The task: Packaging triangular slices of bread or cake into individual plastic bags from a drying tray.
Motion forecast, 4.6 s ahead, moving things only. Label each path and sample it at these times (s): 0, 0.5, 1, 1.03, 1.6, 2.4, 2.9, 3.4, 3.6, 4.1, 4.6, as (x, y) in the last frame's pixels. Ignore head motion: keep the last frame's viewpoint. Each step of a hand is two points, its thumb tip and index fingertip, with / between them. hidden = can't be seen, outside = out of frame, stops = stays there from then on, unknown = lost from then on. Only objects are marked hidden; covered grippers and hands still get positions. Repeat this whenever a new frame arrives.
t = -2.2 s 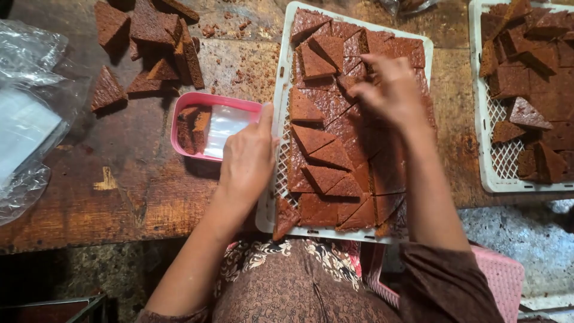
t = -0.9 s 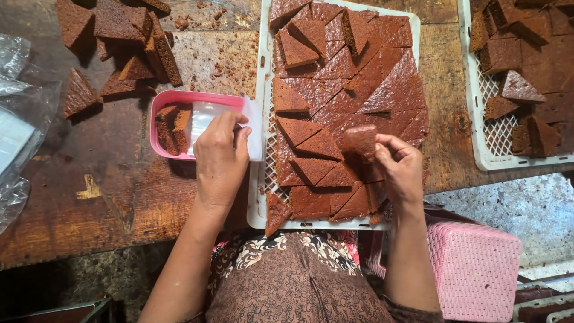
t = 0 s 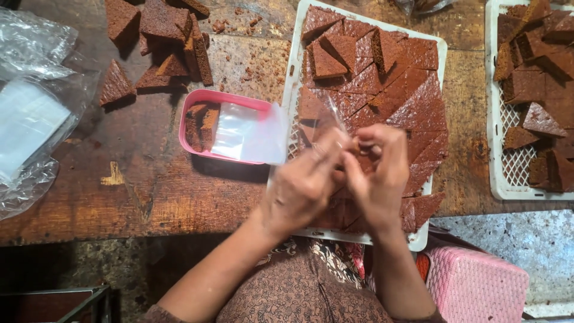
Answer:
triangular brown cake slice: (309, 106) (309, 106) (326, 104) (327, 104) (362, 113) (380, 166) (377, 167) (386, 168) (364, 195) (523, 69) hidden
triangular brown cake slice: hidden hidden hidden hidden hidden (377, 149) (377, 149) (377, 149) (377, 149) (377, 149) (416, 147)
small clear plastic bag: hidden hidden hidden hidden (273, 126) (273, 103) (353, 166) (329, 140) (344, 160) (511, 46) hidden
left hand: (337, 163)/(346, 141) (271, 143)/(275, 114) (264, 139)/(272, 137) (265, 139)/(272, 136) (258, 137)/(268, 122) (280, 136)/(291, 108) (343, 176)/(363, 168) (336, 179)/(359, 152) (341, 171)/(363, 134) (273, 140)/(301, 110) (280, 129)/(274, 129)
right hand: (342, 148)/(361, 131) (322, 103)/(333, 101) (329, 129)/(341, 111) (332, 128)/(342, 111) (371, 140)/(374, 124) (399, 182)/(383, 158) (360, 178)/(366, 157) (392, 193)/(380, 154) (366, 213)/(362, 187) (489, 82)/(527, 69) (410, 160)/(433, 130)

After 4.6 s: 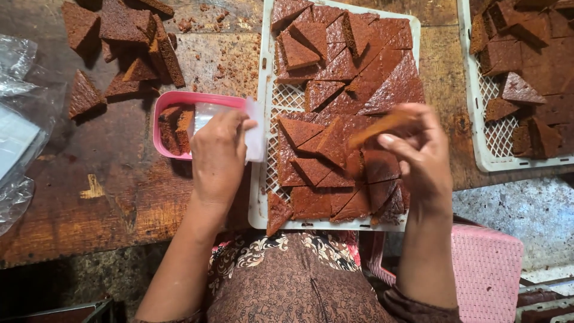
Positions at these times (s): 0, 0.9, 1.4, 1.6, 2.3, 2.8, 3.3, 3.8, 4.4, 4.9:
triangular brown cake slice: (334, 144) (334, 144) (365, 149) (372, 140) (331, 125) hidden hidden hidden hidden hidden
triangular brown cake slice: (298, 131) (298, 131) (298, 131) (298, 131) (298, 131) (298, 131) (293, 128) (291, 127) (291, 126) (345, 111)
small clear plastic bag: hidden hidden (250, 122) (251, 122) (339, 126) hidden hidden hidden hidden hidden
left hand: (253, 124)/(248, 125) (253, 127)/(252, 98) (246, 131)/(249, 128) (249, 137)/(264, 121) (343, 182)/(361, 178) (253, 133)/(244, 106) (240, 136)/(245, 127) (233, 138)/(247, 122) (236, 135)/(244, 123) (241, 140)/(246, 125)
right hand: (387, 142)/(407, 110) (414, 81)/(443, 62) (361, 159)/(378, 141) (371, 146)/(387, 120) (357, 139)/(362, 128) (300, 141)/(313, 110) (286, 146)/(301, 121) (291, 142)/(289, 115) (291, 139)/(294, 118) (336, 133)/(336, 122)

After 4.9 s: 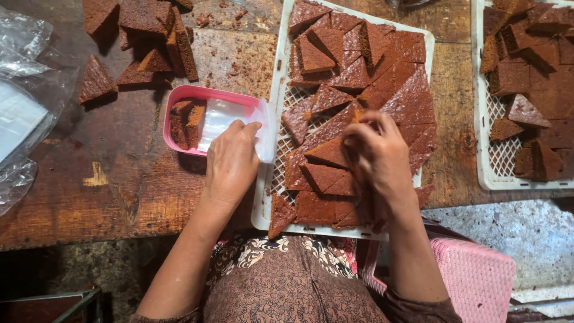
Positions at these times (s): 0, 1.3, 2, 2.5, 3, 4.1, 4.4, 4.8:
triangular brown cake slice: (330, 152) (330, 152) (330, 152) (330, 152) (330, 152) (325, 149) (334, 143) (350, 124)
triangular brown cake slice: (298, 120) (311, 106) (329, 137) (307, 141) (360, 171) hidden hidden hidden
small clear plastic bag: hidden (264, 124) (329, 130) (306, 144) (370, 174) hidden hidden hidden
small clear plastic bag: hidden hidden hidden hidden hidden (265, 123) (315, 151) (299, 137)
left hand: (252, 142)/(259, 128) (270, 138)/(259, 135) (335, 179)/(353, 165) unknown
right hand: (346, 142)/(348, 131) (304, 122)/(313, 111) (339, 157)/(353, 140) (322, 147)/(326, 150) (397, 145)/(383, 155) (332, 161)/(333, 141) (335, 154)/(330, 138) (362, 125)/(353, 103)

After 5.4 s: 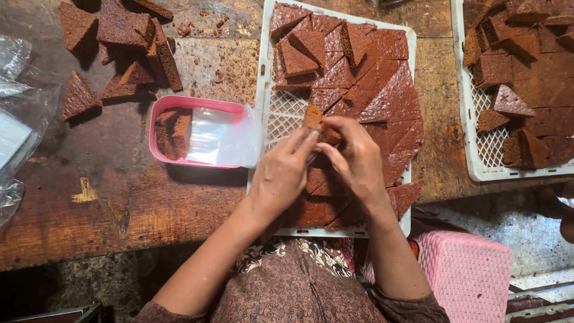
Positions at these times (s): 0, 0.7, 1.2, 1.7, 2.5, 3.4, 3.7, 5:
triangular brown cake slice: (330, 135) (339, 139) (343, 166) hidden hidden hidden hidden hidden
triangular brown cake slice: (313, 117) (313, 117) (313, 117) (313, 117) (313, 117) (291, 124) (468, 51) hidden
triangular brown cake slice: (311, 178) (311, 178) (311, 178) (311, 178) (311, 178) (311, 178) (311, 178) (322, 159)
small clear plastic bag: (305, 139) (294, 106) (307, 122) hidden hidden hidden hidden hidden
small clear plastic bag: hidden hidden hidden hidden (247, 124) (301, 117) (472, 26) hidden
left hand: (299, 151)/(315, 136) (297, 145)/(310, 134) (306, 162)/(329, 127) (249, 135)/(248, 105) (240, 137)/(247, 125) (306, 174)/(326, 139) (255, 147)/(272, 114) (286, 173)/(301, 164)
right hand: (317, 148)/(321, 126) (345, 142)/(353, 130) (340, 175)/(356, 156) (389, 63)/(435, 31) (319, 136)/(319, 119) (308, 142)/(320, 122) (434, 60)/(469, 44) (324, 156)/(334, 147)

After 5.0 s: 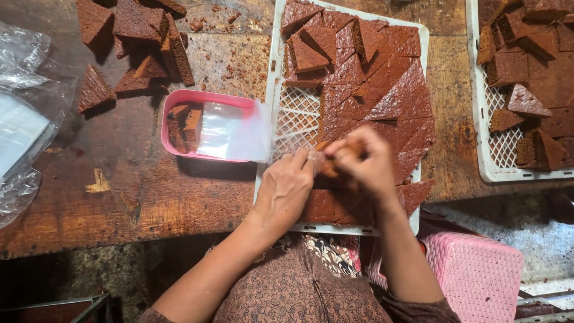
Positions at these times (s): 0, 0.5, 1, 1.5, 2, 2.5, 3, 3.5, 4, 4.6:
triangular brown cake slice: (334, 157) (348, 164) hidden hidden hidden hidden hidden hidden hidden hidden
triangular brown cake slice: (343, 183) (343, 183) (343, 183) (339, 137) (322, 127) hidden hidden hidden hidden hidden
triangular brown cake slice: hidden hidden (309, 154) (309, 154) (298, 155) (291, 156) (343, 155) (318, 156) hidden hidden
triangular brown cake slice: hidden hidden hidden hidden hidden (292, 176) (292, 176) (292, 176) (292, 176) (318, 148)
small clear plastic bag: (312, 160) (329, 141) hidden hidden hidden hidden hidden hidden hidden hidden
small clear plastic bag: hidden hidden hidden (260, 124) (324, 128) hidden hidden hidden hidden hidden
small clear plastic bag: hidden hidden hidden hidden hidden hidden (262, 118) (285, 106) hidden hidden
left hand: (296, 170)/(311, 162) (314, 165)/(334, 129) (263, 135)/(269, 107) (258, 133)/(264, 124) (335, 174)/(364, 151) (259, 138)/(262, 122) (262, 136)/(269, 125) (281, 148)/(297, 104) (272, 138)/(282, 116) (266, 140)/(280, 125)
right hand: (335, 154)/(345, 146) (347, 173)/(363, 160) (396, 93)/(421, 70) (342, 154)/(349, 128) (327, 143)/(339, 121) (312, 166)/(280, 150) (359, 135)/(338, 138) (323, 180)/(324, 147) (435, 46)/(480, 30) (331, 167)/(330, 137)

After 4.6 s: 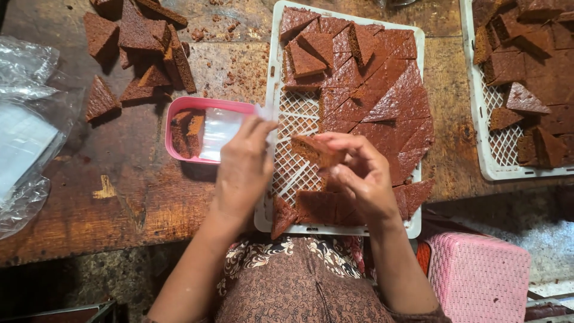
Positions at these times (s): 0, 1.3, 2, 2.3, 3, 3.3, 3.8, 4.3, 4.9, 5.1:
triangular brown cake slice: (283, 215) (337, 163) (305, 117) (456, 28) hidden hidden hidden hidden hidden hidden
triangular brown cake slice: (362, 45) (362, 45) (362, 45) (362, 45) (389, 33) (356, 111) (314, 74) hidden hidden hidden
triangular brown cake slice: (317, 46) (317, 46) (317, 46) (317, 46) (317, 46) (317, 46) (317, 46) (314, 40) (334, 104) (339, 111)
triangular brown cake slice: (303, 62) (303, 62) (303, 62) (303, 62) (303, 62) (303, 62) (303, 62) (303, 62) (305, 123) (304, 131)
small clear plastic bag: hidden (262, 115) (332, 114) (461, 14) hidden hidden hidden hidden hidden hidden
small clear plastic bag: hidden hidden hidden hidden (259, 131) (279, 118) (337, 89) hidden hidden hidden
left hand: (266, 144)/(279, 129) (260, 144)/(274, 129) (337, 172)/(364, 156) (272, 143)/(295, 111) (238, 151)/(259, 123) (274, 140)/(284, 102) (318, 156)/(352, 134) (261, 137)/(259, 117) (256, 143)/(258, 139) (254, 143)/(261, 133)
right hand: (330, 169)/(328, 140) (335, 179)/(339, 155) (318, 161)/(312, 143) (389, 69)/(393, 59) (394, 48)/(398, 39) (370, 125)/(343, 104) (345, 76)/(356, 60) (316, 54)/(324, 34) (342, 123)/(339, 95) (353, 126)/(344, 101)

